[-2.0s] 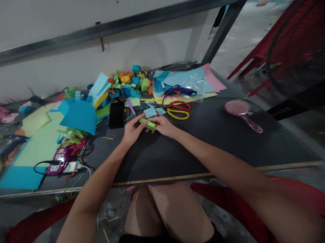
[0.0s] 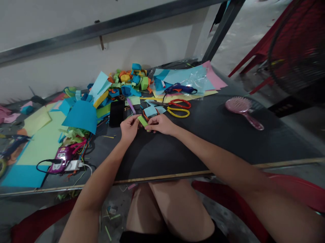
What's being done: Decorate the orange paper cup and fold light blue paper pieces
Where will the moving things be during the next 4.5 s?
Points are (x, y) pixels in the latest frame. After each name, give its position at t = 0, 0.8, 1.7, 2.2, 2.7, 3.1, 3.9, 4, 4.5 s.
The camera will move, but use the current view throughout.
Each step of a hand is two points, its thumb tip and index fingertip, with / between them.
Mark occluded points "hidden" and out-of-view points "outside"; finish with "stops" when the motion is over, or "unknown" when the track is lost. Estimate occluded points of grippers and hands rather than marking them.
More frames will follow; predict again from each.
green paper strip: (143, 122) (144, 124) (144, 125) (144, 125) (145, 126) (143, 120) (150, 121) (150, 121) (148, 119)
left hand: (139, 118)/(141, 116) (140, 120)/(143, 116) (142, 118)/(142, 121) (143, 118)/(143, 120) (143, 118)/(145, 119) (140, 115)/(138, 109) (144, 124)/(147, 118) (144, 124)/(147, 118) (142, 122)/(144, 117)
right hand: (144, 130)/(147, 129) (146, 133)/(147, 131) (146, 134)/(148, 131) (146, 134)/(149, 131) (146, 132)/(142, 129) (144, 128)/(145, 129) (149, 116)/(148, 125) stops

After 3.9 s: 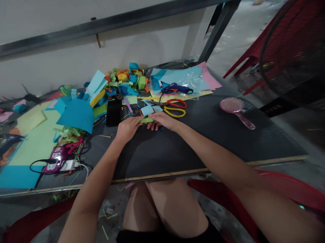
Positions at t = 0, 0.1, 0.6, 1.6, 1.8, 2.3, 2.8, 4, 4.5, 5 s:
left hand: (141, 124)/(144, 118) (141, 123)/(144, 118) (139, 122)/(141, 117) (139, 119)/(140, 115) (138, 120)/(140, 115) (139, 120)/(141, 115) (140, 120)/(142, 115) (149, 126)/(144, 116) (145, 123)/(146, 117) (143, 122)/(147, 117)

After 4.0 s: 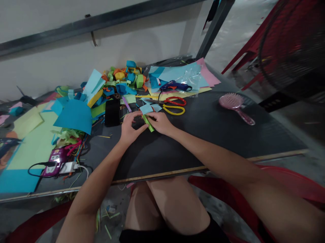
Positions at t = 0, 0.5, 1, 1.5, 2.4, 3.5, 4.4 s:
green paper strip: (148, 123) (140, 121) (140, 120) (140, 119) (138, 116) (140, 122) (146, 128)
left hand: (148, 125)/(142, 115) (144, 122)/(145, 116) (142, 121)/(146, 116) (141, 120)/(144, 123) (135, 116)/(137, 114) (137, 119)/(137, 119) (137, 122)/(140, 118)
right hand: (145, 117)/(144, 122) (145, 118)/(146, 124) (146, 117)/(146, 123) (146, 117)/(146, 124) (144, 118)/(145, 125) (141, 124)/(144, 131) (140, 127)/(142, 131)

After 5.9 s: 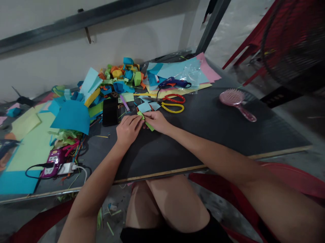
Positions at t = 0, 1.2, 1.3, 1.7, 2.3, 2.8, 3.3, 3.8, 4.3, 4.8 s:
green paper strip: (146, 122) (141, 116) (141, 116) (140, 118) (141, 120) (141, 122) (142, 121) (142, 120) (143, 120) (147, 119)
left hand: (142, 122)/(141, 117) (138, 116)/(138, 117) (138, 116)/(138, 118) (138, 118)/(139, 114) (139, 122)/(141, 119) stops

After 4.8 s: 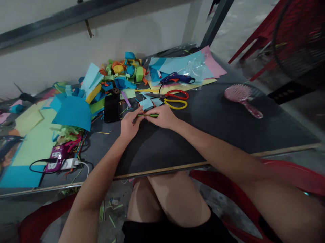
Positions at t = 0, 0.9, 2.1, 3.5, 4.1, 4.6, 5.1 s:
green paper strip: (148, 115) (146, 113) (146, 114) (143, 113) (141, 124) (139, 120) (140, 116)
left hand: (141, 117)/(143, 110) (139, 115)/(141, 115) (142, 117)/(143, 117) (140, 114)/(140, 115) (142, 116)/(140, 113) stops
right hand: (145, 117)/(143, 118) (146, 111)/(151, 115) (144, 113)/(146, 113) (147, 108)/(141, 113) (142, 121)/(139, 116) (142, 116)/(139, 118) (143, 113)/(142, 117)

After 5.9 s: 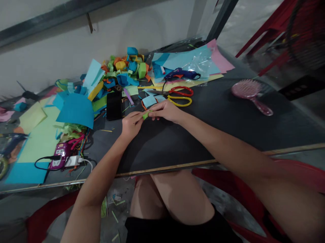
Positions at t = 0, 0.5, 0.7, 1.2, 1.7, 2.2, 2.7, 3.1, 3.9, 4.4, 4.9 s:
left hand: (143, 116)/(148, 114) (138, 116)/(149, 111) (139, 116)/(146, 107) (143, 115)/(146, 111) (144, 115)/(147, 112) (144, 115)/(145, 115) (147, 113)/(143, 112) (148, 115)/(145, 114) (145, 114)/(146, 115) (146, 116)/(149, 115) (148, 116)/(148, 112)
right hand: (147, 116)/(146, 114) (147, 115)/(145, 113) (147, 115)/(145, 113) (147, 115)/(144, 113) (148, 115)/(145, 114) (147, 113)/(144, 112) (148, 110)/(143, 106) (148, 110)/(143, 109) (145, 109)/(145, 110) (146, 109)/(147, 112) (149, 108)/(148, 112)

